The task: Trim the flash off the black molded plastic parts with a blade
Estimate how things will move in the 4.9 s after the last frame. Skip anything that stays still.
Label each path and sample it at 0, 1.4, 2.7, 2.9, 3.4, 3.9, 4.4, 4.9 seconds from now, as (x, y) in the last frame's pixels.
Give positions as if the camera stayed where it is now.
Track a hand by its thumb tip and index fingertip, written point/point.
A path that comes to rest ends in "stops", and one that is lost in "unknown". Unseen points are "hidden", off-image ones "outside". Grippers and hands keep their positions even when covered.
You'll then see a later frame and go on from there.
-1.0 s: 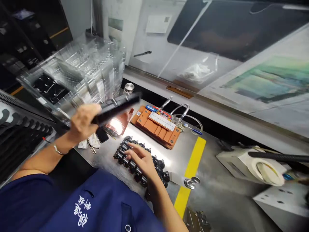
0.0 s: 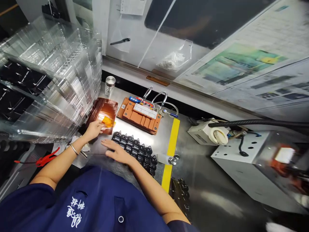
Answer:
amber film strip: (107, 121) (170, 137) (151, 115) (149, 113) stops
left hand: (104, 125)/(105, 126) (101, 104)/(102, 102) (141, 112)/(138, 113) (138, 110)/(137, 110) (138, 108)/(136, 110) (139, 108)/(135, 108) (139, 109)/(136, 109) (131, 108)/(132, 109)
right hand: (104, 149)/(101, 141) (179, 146)/(175, 146) (165, 120)/(164, 122) (160, 119)/(160, 120) (158, 119)/(158, 121) (158, 119)/(159, 121) (156, 119)/(159, 121) (162, 152)/(163, 152)

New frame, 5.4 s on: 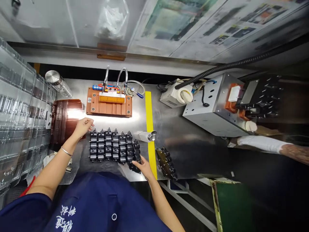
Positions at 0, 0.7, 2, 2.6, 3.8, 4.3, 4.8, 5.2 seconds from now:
black molded plastic part: (137, 157) (112, 105) (117, 128) (109, 148) stops
amber film strip: (112, 99) (112, 99) (120, 116) (123, 122) (113, 108) (115, 102) stops
left hand: (95, 120)/(93, 122) (109, 111)/(112, 108) (107, 129)/(113, 121) (108, 139)/(108, 128) (100, 107)/(101, 109) (102, 104)/(99, 102) (101, 101)/(98, 99) (100, 100)/(98, 98)
right hand: (134, 161)/(137, 155) (114, 112)/(112, 107) (126, 112)/(130, 114) (127, 119)/(130, 123) (128, 105)/(128, 107) (128, 103)/(129, 105) stops

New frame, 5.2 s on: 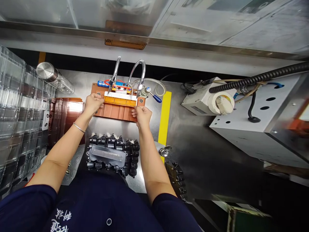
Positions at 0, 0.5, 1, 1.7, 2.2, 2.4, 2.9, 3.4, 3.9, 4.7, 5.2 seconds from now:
black molded plastic part: (108, 157) (108, 157) (108, 157) (108, 157) (108, 157) (108, 157) (119, 138) (119, 103) (120, 102) (119, 103) (118, 110)
blue-handled valve lever: (157, 99) (157, 99) (157, 99) (157, 99) (157, 99) (157, 99) (157, 99) (157, 99) (159, 92) (161, 90) (161, 90)
left hand: (103, 101)/(100, 98) (103, 101)/(102, 98) (103, 102)/(102, 104) (103, 101)/(102, 103) (104, 100)/(102, 101) (102, 109)/(101, 110) (106, 142)/(114, 132) (113, 112)/(117, 109) (116, 113)/(119, 106) (118, 113)/(118, 105) (107, 113)/(100, 107)
right hand: (135, 107)/(136, 109) (135, 106)/(136, 109) (135, 108)/(136, 109) (135, 107)/(136, 109) (133, 106)/(136, 110) (140, 112)/(140, 118) (123, 144)/(128, 131) (128, 114)/(133, 106) (159, 96)/(157, 96) (163, 93)/(159, 89) (126, 117)/(133, 104)

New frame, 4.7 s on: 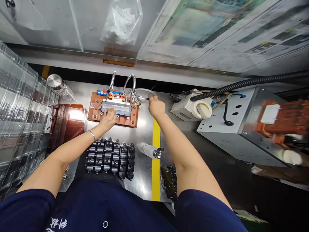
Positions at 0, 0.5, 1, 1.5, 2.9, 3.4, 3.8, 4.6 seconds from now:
black molded plastic part: (116, 108) (115, 114) (104, 149) (18, 160) hidden hidden hidden outside
left hand: (115, 117)/(115, 110) (105, 117)/(99, 112) (80, 170)/(84, 169) outside (121, 214)/(125, 206) outside/(161, 206) (133, 208)/(127, 192) (57, 156)/(59, 144)
right hand: (153, 101)/(149, 98) (123, 120)/(128, 109) (118, 154)/(120, 145) outside/(45, 208) outside/(140, 209) (225, 226)/(220, 221) unknown

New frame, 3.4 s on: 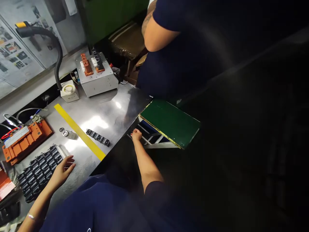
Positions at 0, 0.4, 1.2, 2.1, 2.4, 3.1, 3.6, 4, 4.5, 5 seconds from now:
amber film strip: hidden hidden hidden outside outside (3, 150) (9, 151) (16, 140) (14, 139) (21, 137)
blue-handled valve lever: (38, 111) (38, 111) (38, 111) (38, 111) (38, 111) (38, 111) (38, 111) (42, 114) (42, 118) (42, 118)
left hand: (75, 163)/(74, 158) (52, 177)/(52, 173) outside outside outside outside (12, 152)/(18, 149) (45, 113)/(49, 113) (5, 141)/(15, 144) (19, 143)/(15, 146)

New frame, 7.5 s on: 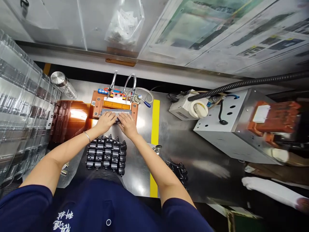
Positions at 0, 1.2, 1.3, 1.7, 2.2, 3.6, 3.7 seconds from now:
black molded plastic part: (116, 115) (118, 106) (118, 106) (118, 106) (118, 107) outside outside
blue-handled valve lever: (147, 104) (149, 93) (149, 93) (150, 96) stops
left hand: (115, 120)/(117, 117) (114, 115)/(117, 109) (115, 116)/(117, 109) (116, 115)/(116, 108) (107, 107)/(102, 105) outside (34, 178)/(33, 184)
right hand: (119, 122)/(117, 117) (151, 95)/(147, 93) (151, 93)/(147, 91) (150, 98)/(149, 95) unknown

